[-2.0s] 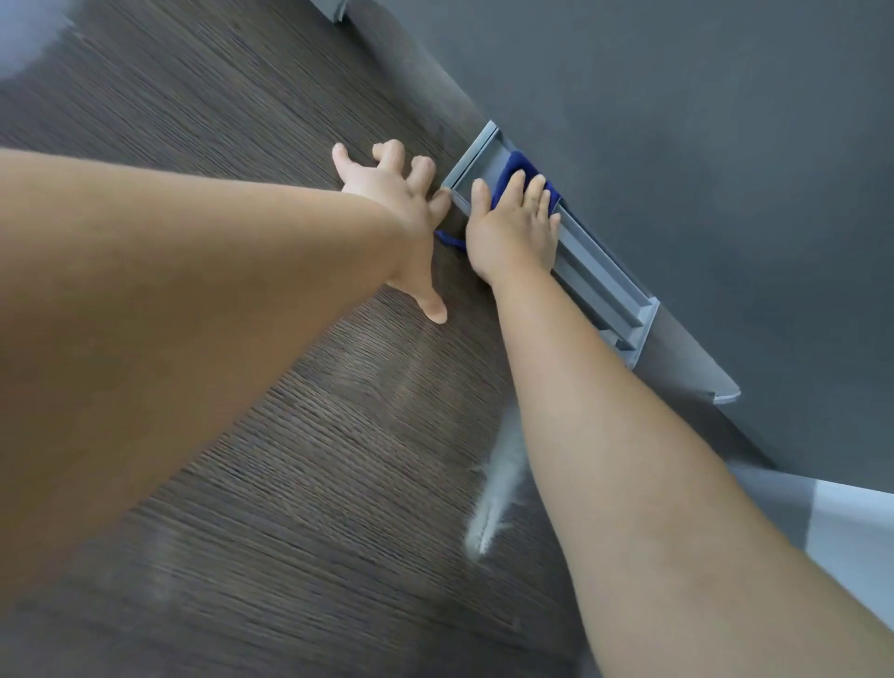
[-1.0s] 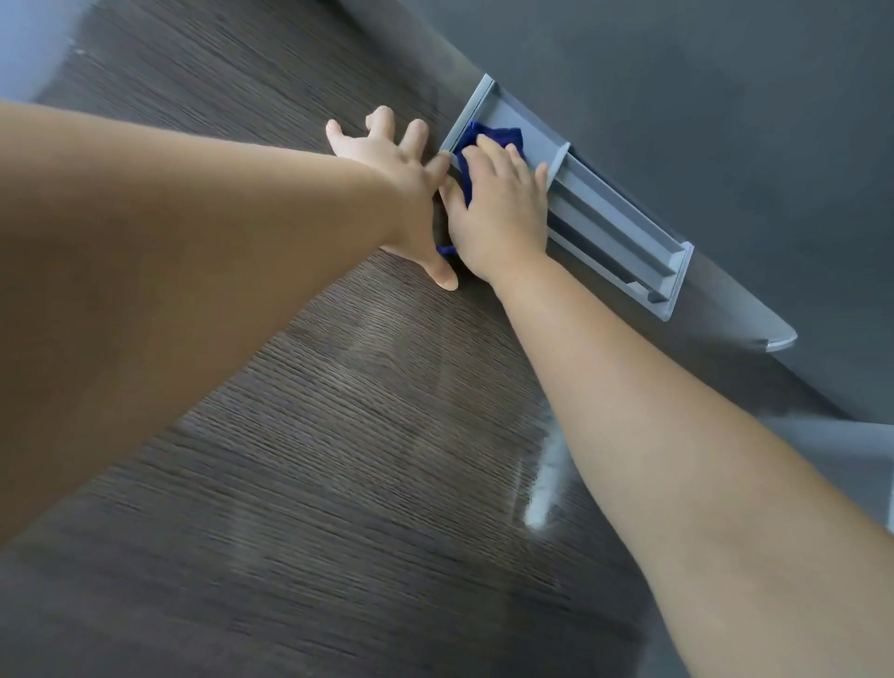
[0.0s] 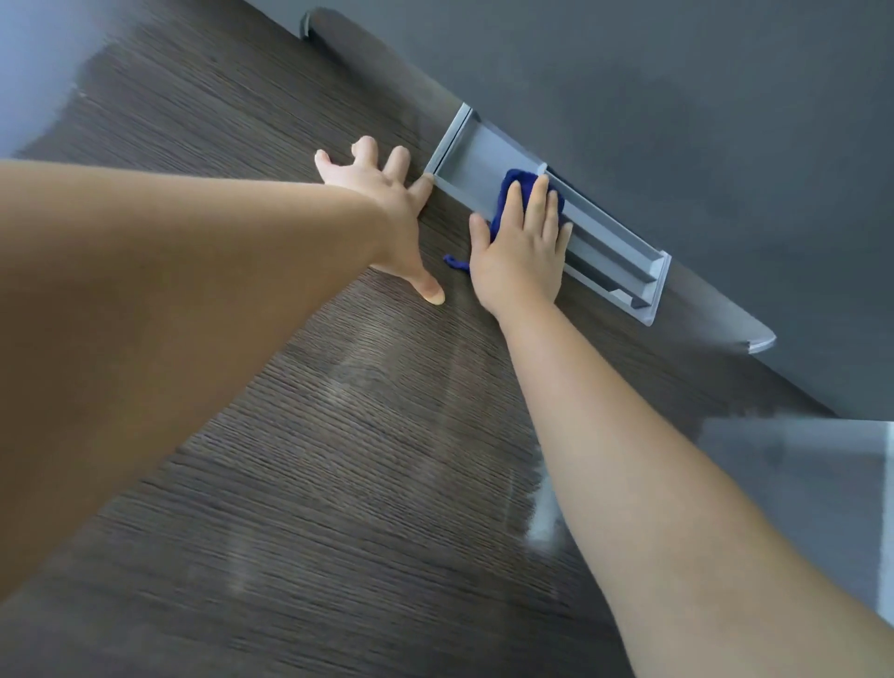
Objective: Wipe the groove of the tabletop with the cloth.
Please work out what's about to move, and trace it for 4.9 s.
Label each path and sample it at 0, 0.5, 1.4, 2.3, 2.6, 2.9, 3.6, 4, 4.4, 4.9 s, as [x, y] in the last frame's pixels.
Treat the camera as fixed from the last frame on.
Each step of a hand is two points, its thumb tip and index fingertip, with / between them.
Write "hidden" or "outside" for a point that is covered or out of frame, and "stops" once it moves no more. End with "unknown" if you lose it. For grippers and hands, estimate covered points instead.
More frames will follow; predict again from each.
blue cloth: [525, 203] [518, 175] [616, 281] [585, 249] [553, 232] [572, 243] [556, 236] [635, 289] [583, 250] [544, 201]
left hand: [445, 301]/[427, 172] [445, 301]/[428, 172] [469, 307]/[475, 184] [492, 346]/[488, 216] [493, 347]/[488, 220] [490, 347]/[487, 216] [494, 347]/[490, 219] [491, 347]/[498, 216] [490, 347]/[513, 212] [490, 349]/[510, 215]
right hand: [479, 216]/[520, 180] [489, 174]/[526, 146] [568, 285]/[610, 262] [554, 258]/[569, 231] [517, 232]/[529, 214] [532, 241]/[546, 225] [504, 237]/[534, 206] [595, 294]/[624, 268] [552, 275]/[571, 236] [529, 205]/[561, 176]

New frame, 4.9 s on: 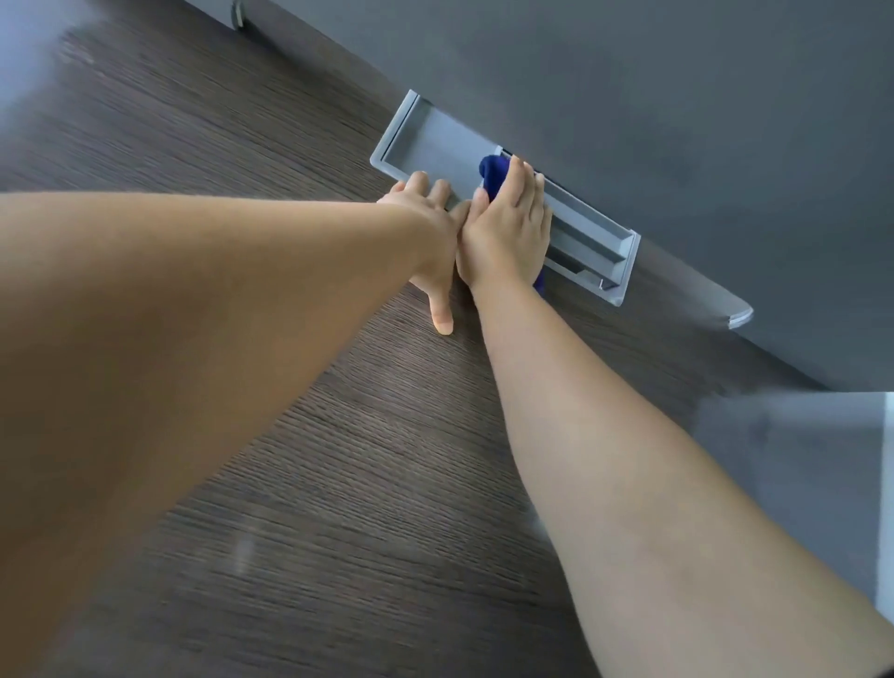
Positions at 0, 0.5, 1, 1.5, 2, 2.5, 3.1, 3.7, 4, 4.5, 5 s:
blue cloth: [500, 182] [526, 199] [543, 203] [513, 184] [508, 173] [503, 176] [545, 207] [595, 237] [562, 211] [627, 263] [610, 293]
left hand: [448, 337]/[466, 199] [449, 333]/[468, 197] [449, 333]/[466, 199] [450, 332]/[466, 202] [452, 330]/[463, 208] [450, 329]/[461, 203] [450, 334]/[462, 204] [450, 336]/[463, 203] [461, 344]/[494, 209] [507, 362]/[499, 213] [506, 330]/[489, 201]
right hand: [484, 187]/[516, 155] [524, 212]/[528, 181] [527, 203]/[561, 182] [498, 201]/[522, 164] [496, 175]/[508, 155] [488, 173]/[501, 156] [526, 203]/[546, 182] [583, 236]/[610, 218] [538, 222]/[565, 190] [599, 271]/[638, 247] [567, 308]/[605, 274]

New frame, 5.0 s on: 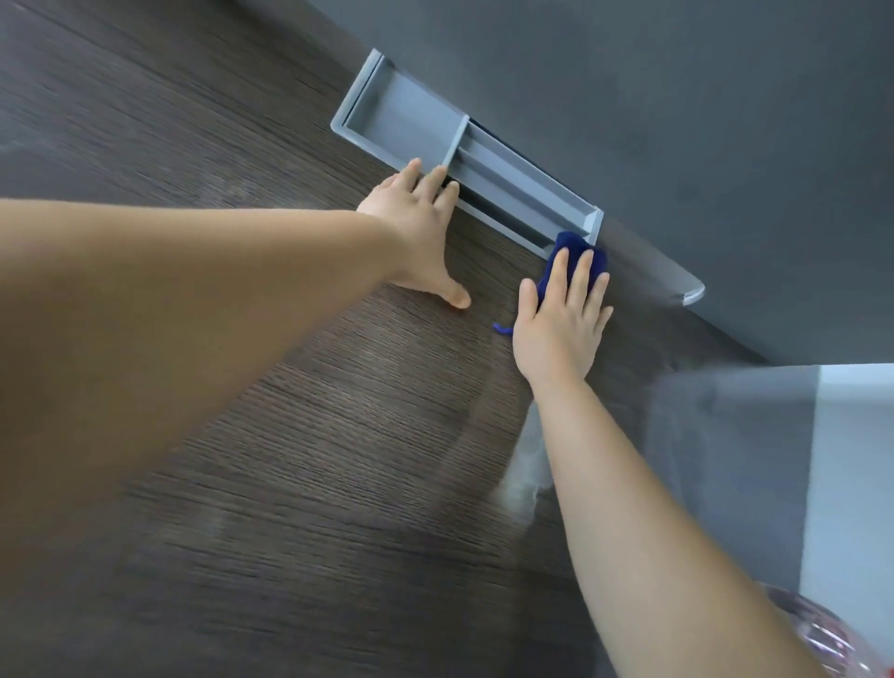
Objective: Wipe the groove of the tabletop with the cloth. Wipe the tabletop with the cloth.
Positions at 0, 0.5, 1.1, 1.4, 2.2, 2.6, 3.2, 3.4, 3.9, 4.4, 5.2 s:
blue cloth: [571, 268] [356, 99] [349, 90] [307, 178] [448, 611] [636, 549] [657, 607] outside outside outside outside
left hand: [469, 302]/[453, 171] [300, 218]/[260, 128] [292, 220]/[257, 125] [252, 252]/[252, 213] outside/[376, 642] outside/[503, 646] outside outside outside outside outside
right hand: [530, 282]/[567, 249] [316, 132]/[340, 75] [300, 124]/[332, 70] [267, 230]/[289, 157] [390, 661]/[425, 590] [592, 562]/[618, 521] [618, 627]/[642, 579] outside outside outside outside

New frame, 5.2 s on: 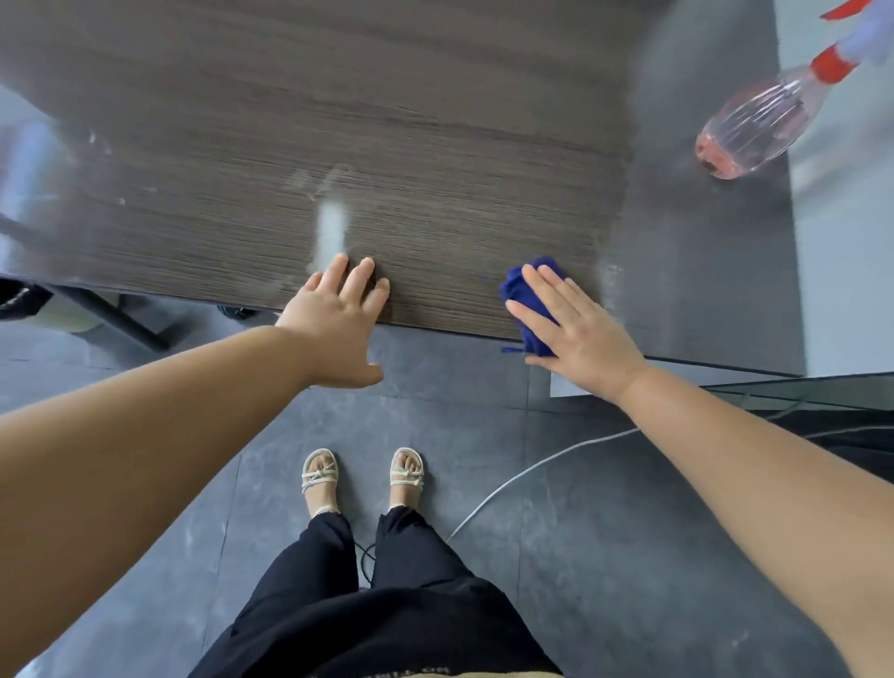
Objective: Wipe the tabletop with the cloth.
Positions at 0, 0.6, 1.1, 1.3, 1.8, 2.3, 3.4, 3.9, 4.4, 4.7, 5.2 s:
blue cloth: [535, 301] [442, 288] [247, 259] [332, 276] [83, 233] [120, 235] outside outside [119, 236] [276, 259] [343, 272]
left hand: [389, 364]/[387, 269] [240, 289]/[210, 212] [194, 273]/[176, 210] [155, 279]/[131, 204] [9, 260]/outside outside outside outside [48, 294]/[22, 225] [142, 315]/[127, 249] [311, 309]/[306, 245]
right hand: [526, 354]/[510, 292] [444, 342]/[417, 279] [257, 313]/[218, 256] [342, 327]/[301, 266] [88, 288]/[30, 219] [140, 309]/[95, 234] outside outside [119, 296]/[78, 221] [273, 315]/[251, 253] [339, 324]/[320, 258]

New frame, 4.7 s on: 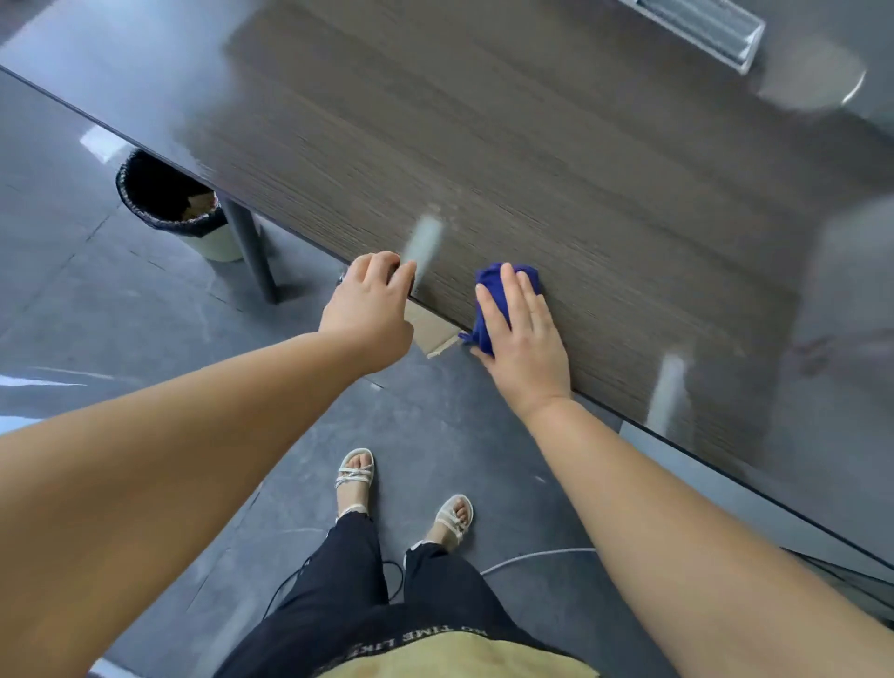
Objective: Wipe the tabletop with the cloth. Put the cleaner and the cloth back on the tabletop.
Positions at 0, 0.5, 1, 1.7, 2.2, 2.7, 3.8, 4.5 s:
blue cloth: [506, 301] [556, 332] [724, 427] [726, 439] [740, 424] [750, 358] outside outside
clear spray bottle with red trigger: outside outside outside outside outside outside outside [834, 138]
left hand: [401, 313]/[409, 252] [538, 362]/[553, 304] [653, 420]/[670, 374] [708, 392]/[716, 356] [734, 381]/[732, 364] [739, 304]/[739, 292] outside [893, 160]/[882, 108]
right hand: [477, 345]/[489, 288] [529, 374]/[546, 315] [690, 464]/[720, 410] [745, 449]/[778, 419] [780, 439]/[785, 433] [775, 357]/[773, 348] outside [880, 183]/[888, 162]

